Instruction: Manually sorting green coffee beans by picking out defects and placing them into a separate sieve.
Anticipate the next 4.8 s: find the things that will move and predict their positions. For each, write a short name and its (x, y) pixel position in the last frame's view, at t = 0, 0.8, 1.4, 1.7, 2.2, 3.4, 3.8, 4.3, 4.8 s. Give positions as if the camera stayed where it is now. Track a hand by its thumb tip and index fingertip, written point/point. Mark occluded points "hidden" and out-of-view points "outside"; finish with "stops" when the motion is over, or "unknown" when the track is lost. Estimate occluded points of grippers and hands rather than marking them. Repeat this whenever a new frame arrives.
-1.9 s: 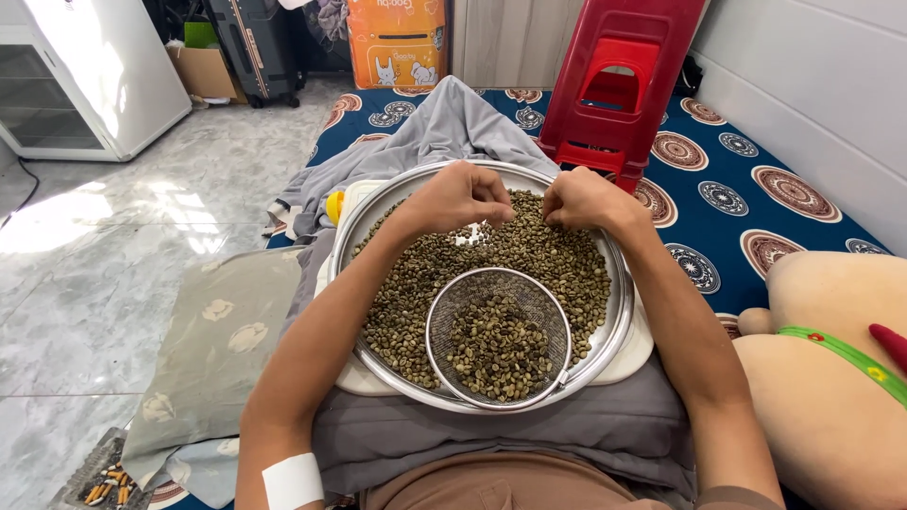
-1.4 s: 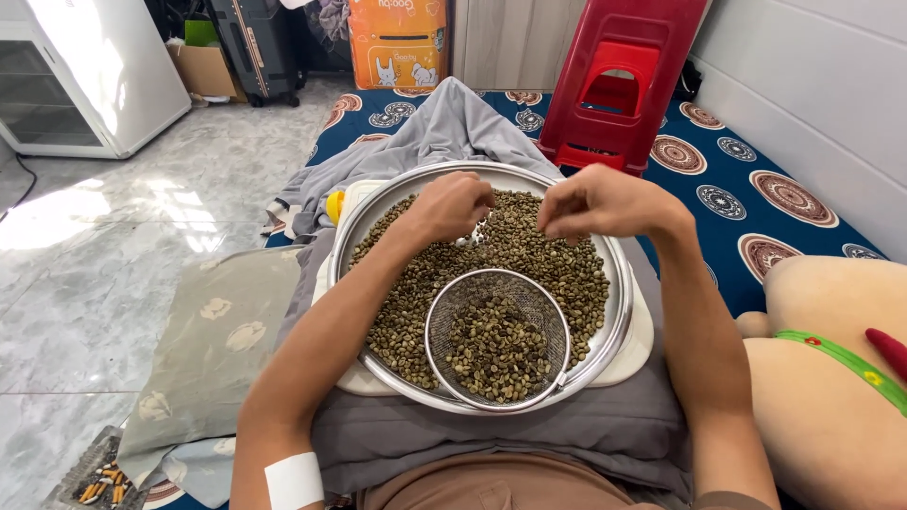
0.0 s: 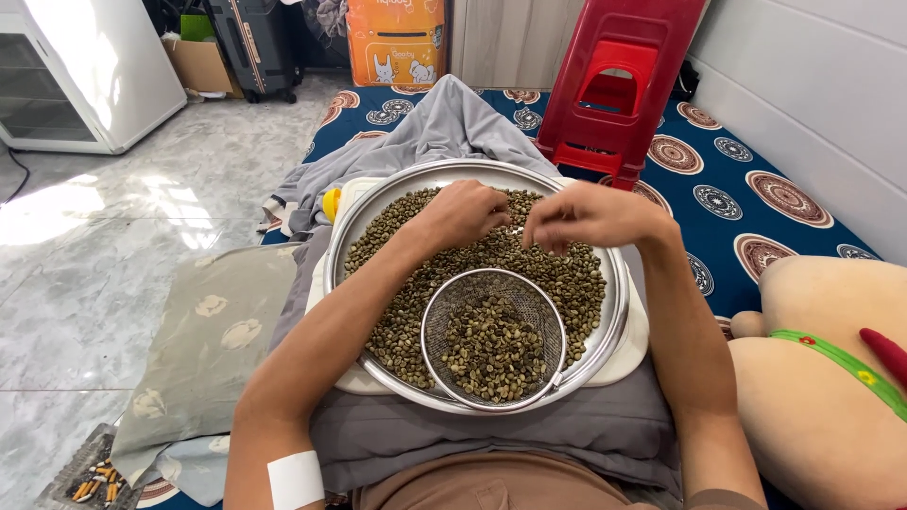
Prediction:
left hand: (504, 218)/(497, 220) (491, 216)/(495, 223) (471, 200)/(481, 199) (466, 200)/(470, 201) (456, 196)/(457, 199) (505, 238)/(505, 234) (491, 215)/(490, 211) (494, 205)/(492, 205) (490, 204)/(483, 198)
right hand: (536, 238)/(531, 250) (538, 205)/(539, 203) (526, 223)/(516, 224) (524, 191)/(515, 189) (526, 203)/(527, 202) (512, 230)/(507, 225) (507, 203)/(514, 202) (507, 204)/(514, 205) (503, 195)/(508, 202)

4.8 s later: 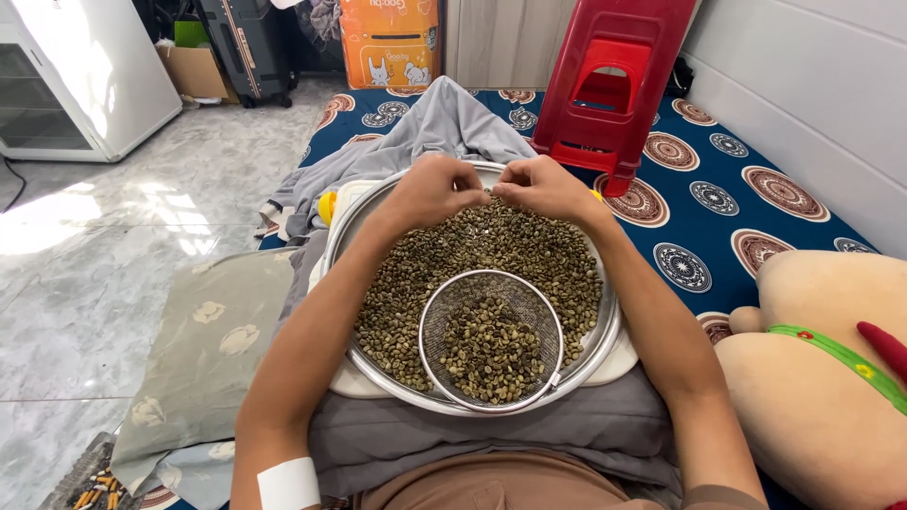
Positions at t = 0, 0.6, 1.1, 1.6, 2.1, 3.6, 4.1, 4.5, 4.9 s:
left hand: (484, 202)/(476, 196) (459, 220)/(452, 208) (474, 205)/(476, 205) (467, 206)/(468, 205) (509, 246)/(516, 245) (485, 229)/(489, 226) (463, 220)/(464, 217) (463, 217)/(464, 218) (477, 209)/(476, 215)
right hand: (496, 193)/(502, 200) (474, 227)/(470, 206) (506, 206)/(510, 202) (499, 207)/(498, 202) (499, 209)/(501, 204) (489, 219)/(489, 217) (489, 263)/(490, 264) (498, 205)/(498, 196) (498, 198)/(499, 188)

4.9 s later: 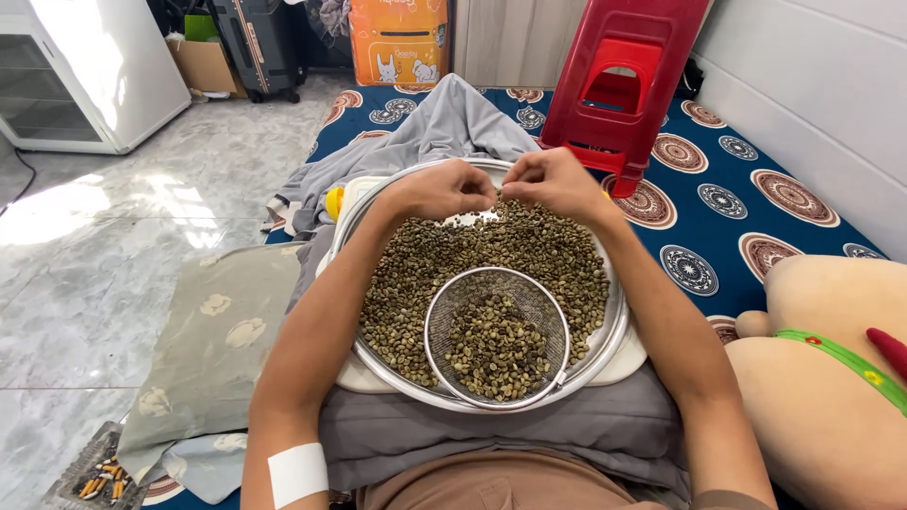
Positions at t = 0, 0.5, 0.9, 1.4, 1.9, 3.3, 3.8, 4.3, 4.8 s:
left hand: (486, 206)/(484, 212) (477, 203)/(479, 202) (472, 201)/(472, 203) (468, 206)/(472, 198) (462, 193)/(460, 199) (454, 220)/(458, 220) (447, 195)/(455, 198) (472, 233)/(474, 229) (473, 215)/(470, 214)
right hand: (506, 196)/(507, 185) (495, 205)/(492, 203) (504, 186)/(498, 183) (494, 203)/(494, 195) (489, 201)/(487, 197) (485, 224)/(473, 221) (487, 199)/(488, 195) (476, 217)/(479, 213) (503, 213)/(504, 206)

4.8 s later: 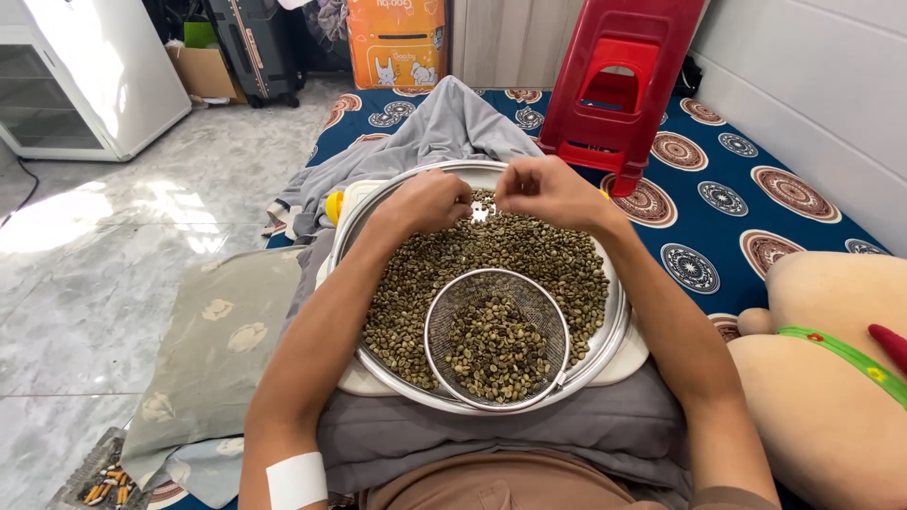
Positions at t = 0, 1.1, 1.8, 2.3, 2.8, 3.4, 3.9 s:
left hand: (468, 213)/(465, 213) (498, 219)/(504, 223) (427, 290)/(467, 284) (450, 211)/(469, 201) (477, 240)/(489, 238) (508, 263)/(507, 229) (471, 212)/(470, 209)
right hand: (497, 211)/(498, 204) (499, 221)/(489, 226) (568, 307)/(538, 314) (537, 219)/(507, 209) (555, 301)/(552, 305) (518, 242)/(498, 199) (504, 200)/(501, 196)

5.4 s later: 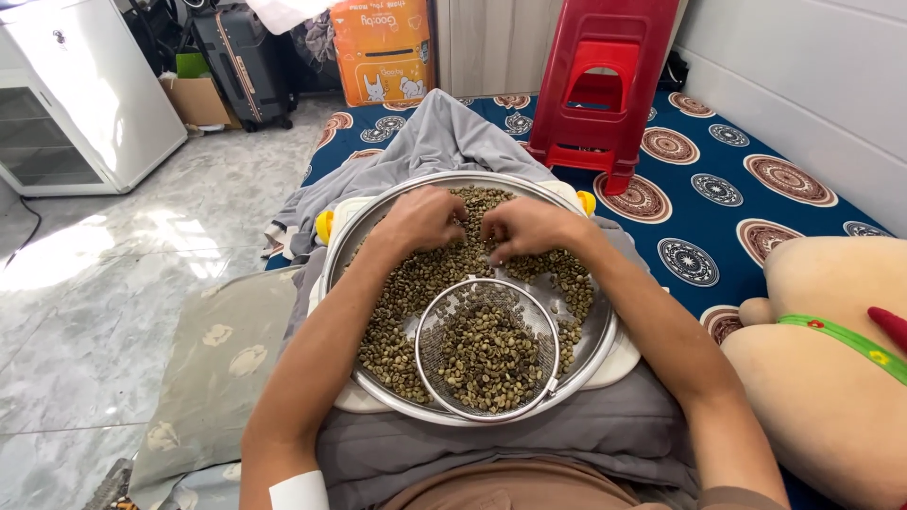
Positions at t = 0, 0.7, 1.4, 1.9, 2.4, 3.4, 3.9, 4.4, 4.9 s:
left hand: (461, 228)/(460, 225) (456, 218)/(455, 217) (497, 243)/(499, 244) (471, 230)/(471, 229) (466, 220)/(467, 220) (471, 220)/(478, 219) (485, 225)/(490, 220) (468, 239)/(468, 231) (462, 222)/(466, 214)
right hand: (490, 259)/(480, 243) (493, 222)/(492, 216) (497, 222)/(495, 218) (498, 225)/(495, 219) (496, 215)/(495, 214) (506, 214)/(507, 210) (506, 229)/(504, 226) (495, 271)/(479, 263) (486, 240)/(492, 234)

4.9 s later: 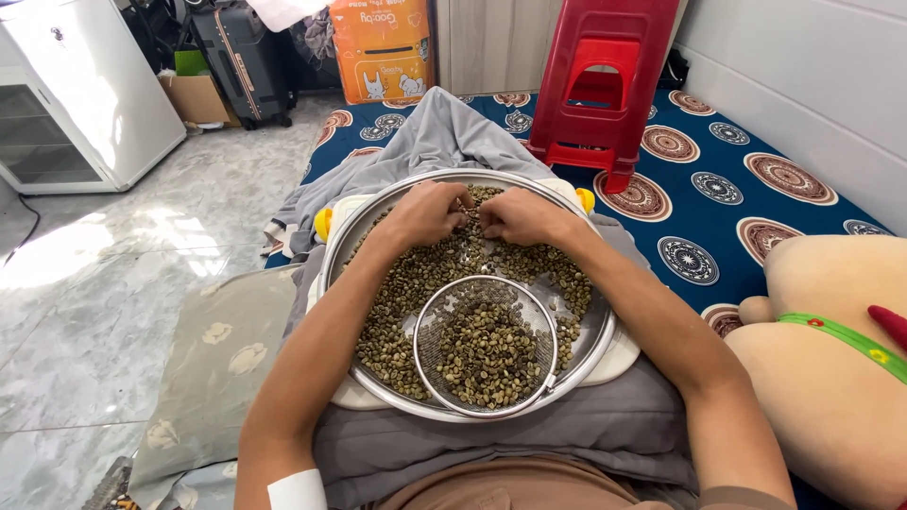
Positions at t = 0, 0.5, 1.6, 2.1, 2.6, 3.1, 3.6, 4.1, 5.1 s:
left hand: (462, 218)/(466, 211) (484, 228)/(487, 231) (454, 220)/(451, 222) (457, 232)/(456, 226) (449, 216)/(449, 216) (457, 214)/(463, 216) (454, 233)/(457, 231) (446, 225)/(440, 230) (447, 225)/(442, 227)
right hand: (486, 237)/(492, 231) (493, 228)/(501, 223) (482, 215)/(491, 213) (480, 205)/(488, 211) (475, 266)/(481, 266) (479, 222)/(481, 223) (477, 237)/(480, 237) (484, 216)/(488, 212) (479, 222)/(479, 220)

